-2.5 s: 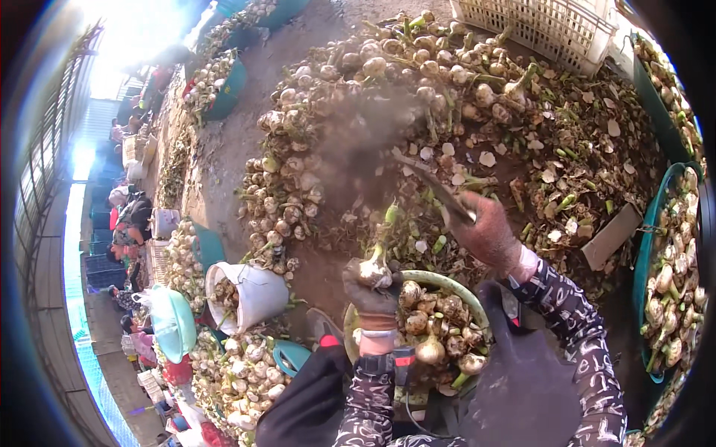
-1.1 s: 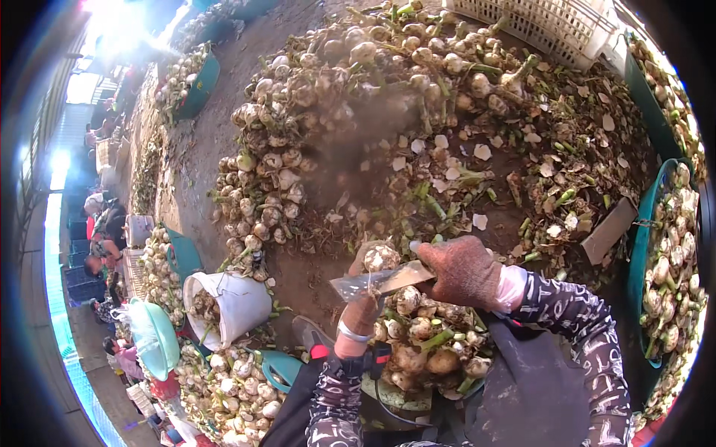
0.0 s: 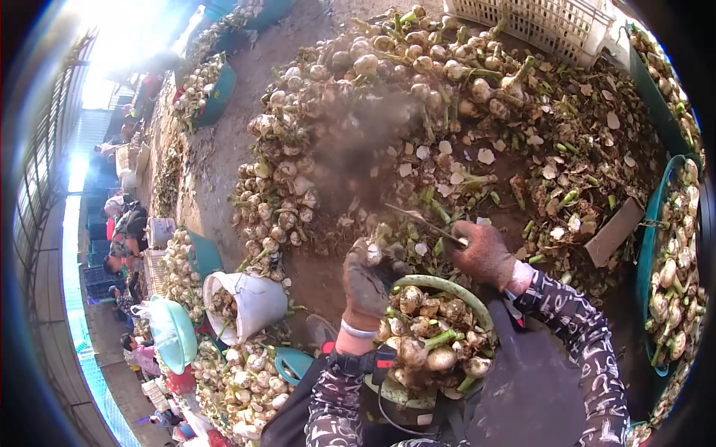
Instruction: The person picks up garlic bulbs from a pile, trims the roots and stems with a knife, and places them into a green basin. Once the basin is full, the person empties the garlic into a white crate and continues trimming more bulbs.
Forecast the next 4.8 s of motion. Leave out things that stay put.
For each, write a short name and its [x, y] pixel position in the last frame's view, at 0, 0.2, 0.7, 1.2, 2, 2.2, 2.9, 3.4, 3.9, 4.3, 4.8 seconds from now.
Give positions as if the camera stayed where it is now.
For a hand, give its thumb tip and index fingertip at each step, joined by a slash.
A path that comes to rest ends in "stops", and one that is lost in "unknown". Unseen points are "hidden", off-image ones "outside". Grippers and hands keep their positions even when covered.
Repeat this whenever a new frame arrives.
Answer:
metal knife: [428, 226] [418, 237] [484, 239] [434, 238] [478, 223] [464, 225] [484, 244] [457, 240] [387, 272] [462, 249] [448, 259]
garlic bulb: hidden hidden hidden [357, 248] [396, 263] [366, 254] hidden hidden hidden hidden hidden
garlic bulb: hidden hidden hidden hidden hidden hidden hidden [311, 232] [386, 253] [260, 276] hidden
left hand: [360, 244]/[380, 236] [369, 252]/[400, 244] [318, 238]/[302, 233] [358, 249]/[358, 235] [420, 262]/[400, 237] [378, 247]/[375, 236] [330, 230]/[318, 223] [310, 234]/[307, 225] [405, 269]/[377, 228] [280, 267]/[263, 258] [301, 226]/[293, 222]
right hand: [446, 241]/[457, 241] [444, 247]/[452, 242] [495, 257]/[500, 248] [448, 254]/[455, 247] [486, 228]/[494, 229] [475, 237]/[482, 236] [492, 259]/[497, 255] [472, 259]/[477, 251] [428, 274]/[428, 255] [477, 257]/[487, 255] [483, 267]/[486, 259]

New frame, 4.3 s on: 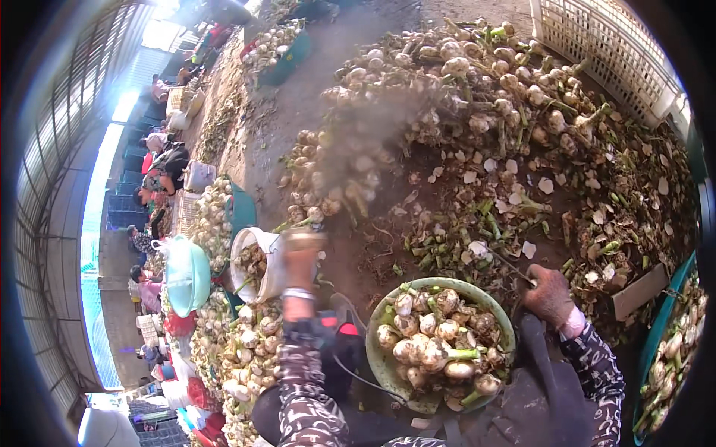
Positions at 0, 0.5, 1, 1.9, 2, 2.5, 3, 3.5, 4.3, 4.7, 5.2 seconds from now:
metal knife: [509, 266] [491, 273] [449, 251] [526, 231] [482, 247] [515, 228] [523, 256] [521, 264] [525, 257] [522, 264] [444, 245]
garlic bulb: hidden [321, 199] [402, 235] [460, 266] [456, 263] [434, 243] [481, 302] [499, 342] stops
left hand: [328, 236]/[311, 223] [351, 202]/[343, 196] [411, 243]/[408, 217] [477, 284]/[470, 239] [470, 280]/[462, 242] [431, 245]/[437, 224] [478, 315]/[490, 276] [389, 206]/[382, 185] [263, 246]/[243, 246] [391, 181]/[376, 172] [451, 252]/[450, 220]
right hand: [521, 278]/[530, 278] [522, 289]/[525, 282] [473, 262]/[479, 254] [532, 242]/[542, 244] [508, 254]/[521, 256] [523, 252]/[528, 256] [529, 274]/[532, 270] [533, 285]/[538, 279] [532, 276]/[538, 273] [528, 280]/[532, 274] [479, 260]/[489, 251]

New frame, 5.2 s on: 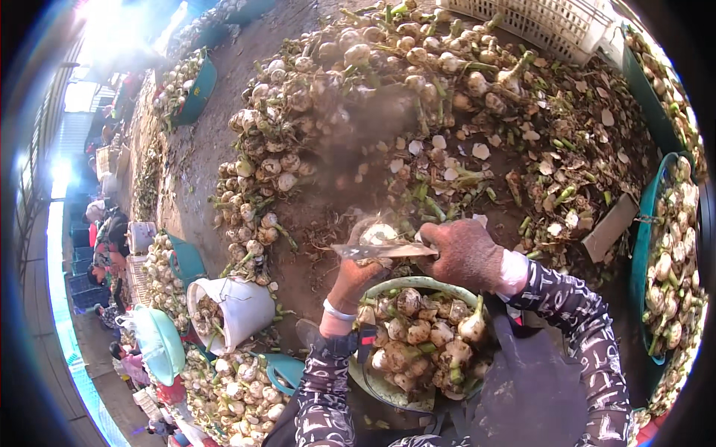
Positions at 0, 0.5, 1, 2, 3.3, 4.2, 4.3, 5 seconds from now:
metal knife: [383, 250] [413, 242] [439, 235] [459, 217] [495, 246] hidden hidden [483, 224]
garlic bulb: [378, 237] [398, 260] [422, 267] [396, 246] hidden hidden hidden hidden
garlic bulb: hidden hidden hidden hidden hidden [408, 280] [415, 294] [375, 250]
left hand: [391, 256]/[382, 222] [422, 267]/[404, 238] [438, 281]/[419, 248] [401, 254]/[393, 225] [308, 193]/[294, 193] [447, 291]/[433, 254] [460, 309]/[444, 262] [402, 261]/[385, 227]
right hand: [424, 255]/[433, 242] [448, 244]/[453, 229] [463, 241]/[472, 234] [473, 236]/[477, 237] [503, 265]/[509, 260] [466, 230]/[473, 227] [475, 219]/[483, 222] [479, 231]/[479, 223]

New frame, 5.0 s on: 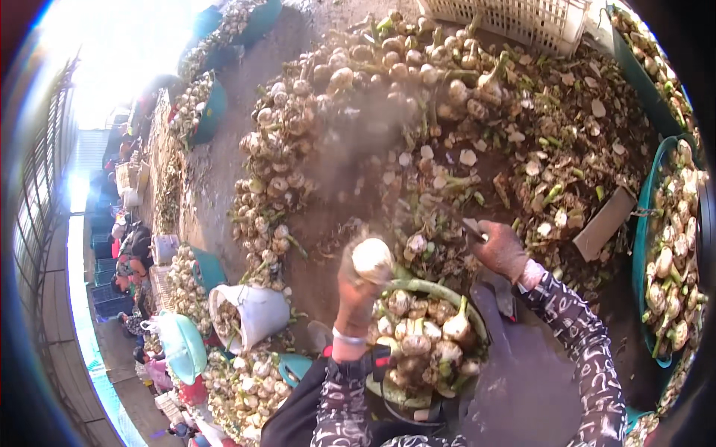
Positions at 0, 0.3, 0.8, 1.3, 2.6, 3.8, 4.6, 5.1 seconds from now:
metal knife: [472, 230] [434, 214] [469, 240] [506, 252] [454, 224] [437, 226] [404, 264] [453, 226]
garlic bulb: [371, 258] [376, 261] [418, 361] [430, 384] hidden hidden hidden hidden
garlic bulb: hidden hidden hidden hidden [365, 255] hidden [517, 242] [517, 242]
garlic bulb: hidden hidden hidden hidden hidden [347, 204] [393, 254] [363, 258]
left hand: [384, 267]/[372, 238] [368, 253]/[378, 258] [402, 340]/[408, 301] [350, 183]/[337, 185] [381, 253]/[370, 236] [351, 207]/[341, 198] [411, 267]/[403, 250] [364, 260]/[360, 237]
right hand: [467, 237]/[470, 229] [447, 230]/[460, 230] [480, 250]/[486, 247] [509, 268]/[518, 264] [467, 241]/[473, 240] [449, 240]/[457, 236] [425, 260]/[437, 241] [462, 238]/[470, 236]

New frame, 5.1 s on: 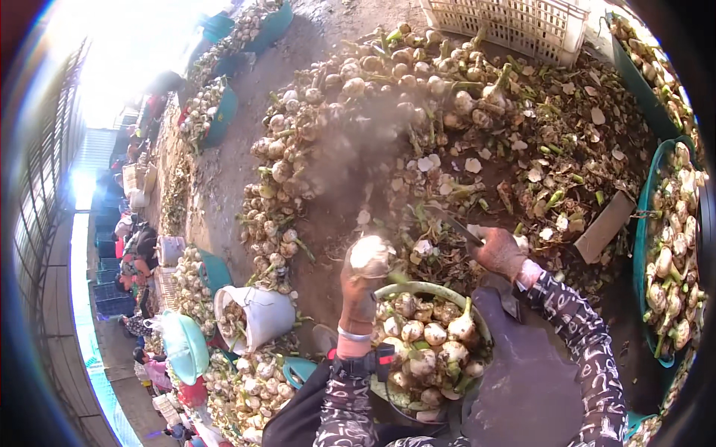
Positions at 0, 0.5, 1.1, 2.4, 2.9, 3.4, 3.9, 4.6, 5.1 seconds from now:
metal knife: [456, 227] [430, 251] [471, 252] [461, 214] [444, 224] [464, 240] [459, 243] [431, 246] [441, 237]
garlic bulb: [370, 255] [372, 274] hidden hidden hidden hidden hidden hidden hidden
garlic bulb: hidden hidden [295, 237] [415, 294] [358, 245] [417, 338] hidden hidden hidden
left hand: [372, 256]/[368, 235] [349, 272]/[365, 249] [307, 232]/[282, 237] [432, 309]/[423, 264] [378, 246]/[377, 235] [402, 333]/[414, 319] [338, 241]/[331, 230] [410, 266]/[403, 236] [408, 258]/[405, 238]
right hand: [465, 239]/[473, 237] [441, 253]/[450, 248] [484, 265]/[491, 258] [468, 222]/[480, 222] [455, 241]/[462, 239] [472, 254]/[482, 250] [468, 257]/[478, 255] [439, 262]/[447, 257] [455, 257]/[462, 255]

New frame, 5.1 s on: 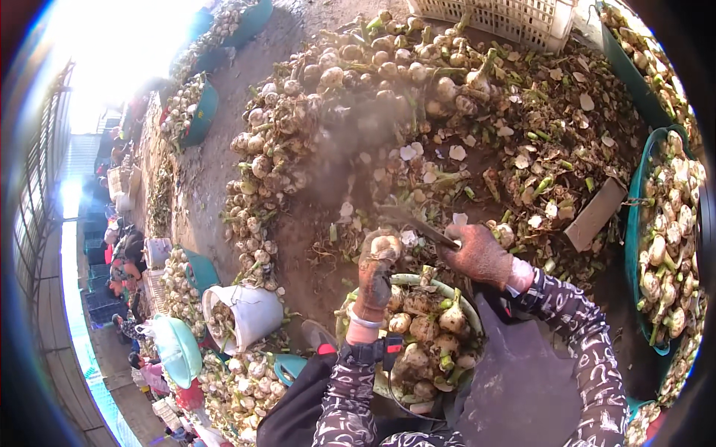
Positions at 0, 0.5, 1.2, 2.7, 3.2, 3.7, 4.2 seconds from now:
metal knife: [423, 227] [385, 275] [522, 197] [433, 261] [466, 165] [473, 18] outside
pale green basin: [416, 341] [416, 341] [416, 341] [401, 344] [407, 259] hidden outside
garlic bulb: [385, 247] [385, 260] [368, 307] hidden hidden hidden hidden
left hand: [390, 251]/[386, 230] [391, 272]/[394, 256] [397, 317]/[379, 294] [319, 356]/[333, 344] [311, 278]/[332, 264] outside [289, 173]/[290, 164]
right hand: [439, 248]/[446, 245] [420, 275]/[432, 254] [514, 199]/[528, 198] [464, 287]/[461, 283] [470, 203]/[469, 209] unknown

